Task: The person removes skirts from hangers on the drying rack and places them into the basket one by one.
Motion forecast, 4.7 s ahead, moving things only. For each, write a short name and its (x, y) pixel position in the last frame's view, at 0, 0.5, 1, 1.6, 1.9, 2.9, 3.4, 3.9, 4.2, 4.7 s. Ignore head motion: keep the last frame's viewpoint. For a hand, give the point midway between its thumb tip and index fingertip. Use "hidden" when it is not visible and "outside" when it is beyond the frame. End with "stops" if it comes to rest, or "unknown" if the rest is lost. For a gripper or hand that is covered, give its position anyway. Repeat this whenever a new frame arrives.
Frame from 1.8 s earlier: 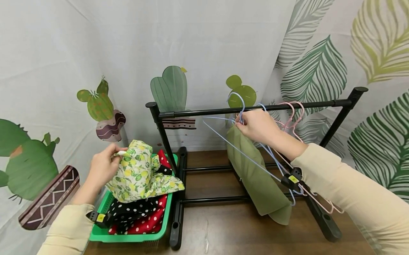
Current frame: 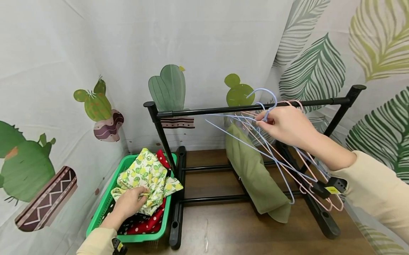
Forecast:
blue wire hanger: (263, 140) (276, 140) (282, 140) (288, 140) (291, 138) (305, 138) (315, 136) (324, 134) (331, 134) (341, 136)
left hand: (149, 195) (149, 197) (149, 196) (152, 187) (155, 184) (162, 178) (163, 177) (166, 176) stops
right hand: (268, 127) (278, 129) (286, 129) (297, 129) (304, 128) (327, 133) (339, 130) (353, 131) (359, 133) (369, 138)

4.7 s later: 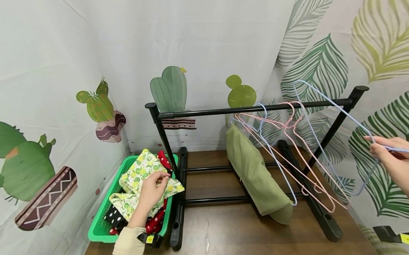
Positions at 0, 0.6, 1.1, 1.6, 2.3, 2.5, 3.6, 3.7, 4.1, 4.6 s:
blue wire hanger: (344, 137) (346, 149) (347, 157) (346, 161) (344, 162) (343, 161) (327, 151) (325, 149) (319, 147) (310, 144)
left hand: (169, 177) (170, 178) (171, 179) (173, 180) (173, 181) (173, 181) (184, 182) (184, 182) (185, 182) (188, 183)
right hand: (373, 139) (376, 152) (376, 162) (375, 165) (366, 158) (364, 155) (329, 134) (326, 133) (318, 129) (315, 130)

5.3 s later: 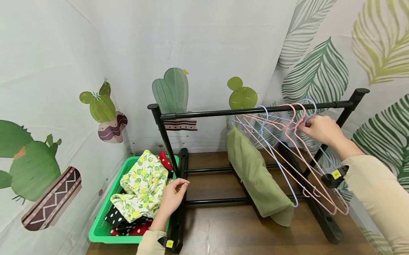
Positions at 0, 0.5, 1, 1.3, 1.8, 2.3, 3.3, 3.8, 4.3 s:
left hand: (190, 185) (190, 185) (191, 185) (190, 186) (190, 186) (190, 185) (192, 182) (197, 180) (200, 180)
right hand: (308, 130) (306, 132) (306, 132) (305, 133) (306, 134) (308, 132) (298, 135) (280, 135) (271, 133)

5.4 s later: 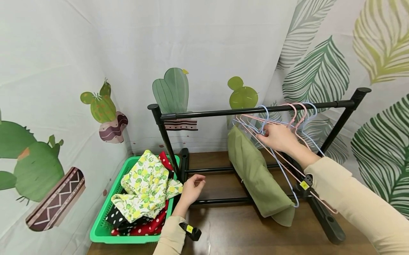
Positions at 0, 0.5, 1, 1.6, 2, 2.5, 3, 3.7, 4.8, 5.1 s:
blue wire hanger: (267, 151) (266, 151) (265, 151) (265, 149) (263, 148) (261, 147) (256, 147) (249, 147) (244, 149) (245, 148)
olive green skirt: (258, 178) (258, 178) (257, 178) (257, 178) (256, 177) (253, 177) (249, 176) (243, 177) (238, 179) (239, 179)
left hand: (206, 180) (210, 181) (212, 183) (214, 184) (216, 184) (217, 183) (219, 183) (219, 181) (225, 180) (223, 181)
right hand: (264, 137) (261, 135) (260, 133) (260, 131) (259, 129) (255, 129) (249, 129) (241, 129) (235, 131) (236, 131)

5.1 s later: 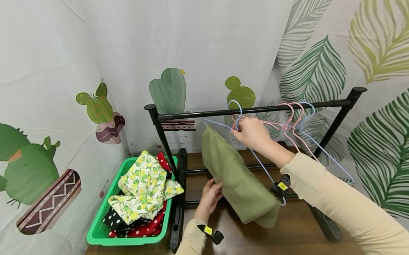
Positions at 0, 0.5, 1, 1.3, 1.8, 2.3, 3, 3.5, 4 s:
olive green skirt: (237, 178) (237, 177) (235, 177) (234, 176) (235, 175) (233, 176) (228, 173) (225, 170) (222, 167)
left hand: (222, 181) (218, 180) (209, 177) (207, 174) (208, 175) (205, 176) (197, 166) (194, 158) (189, 150)
right hand: (234, 130) (238, 130) (240, 130) stops

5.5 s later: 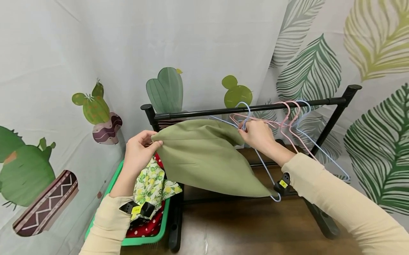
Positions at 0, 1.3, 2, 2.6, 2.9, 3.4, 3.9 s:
blue wire hanger: (247, 147) (245, 147) (245, 147) (250, 147) (253, 147) (257, 147) (262, 147)
olive green skirt: (208, 157) (195, 156) (182, 159) (150, 170) (139, 169) (121, 169) (111, 164)
left hand: (162, 139) (142, 130) (130, 126) (114, 124) (97, 123) (75, 120) (57, 114)
right hand: (241, 130) (240, 130) (240, 131) (243, 130) (245, 129) (249, 128) (256, 128)

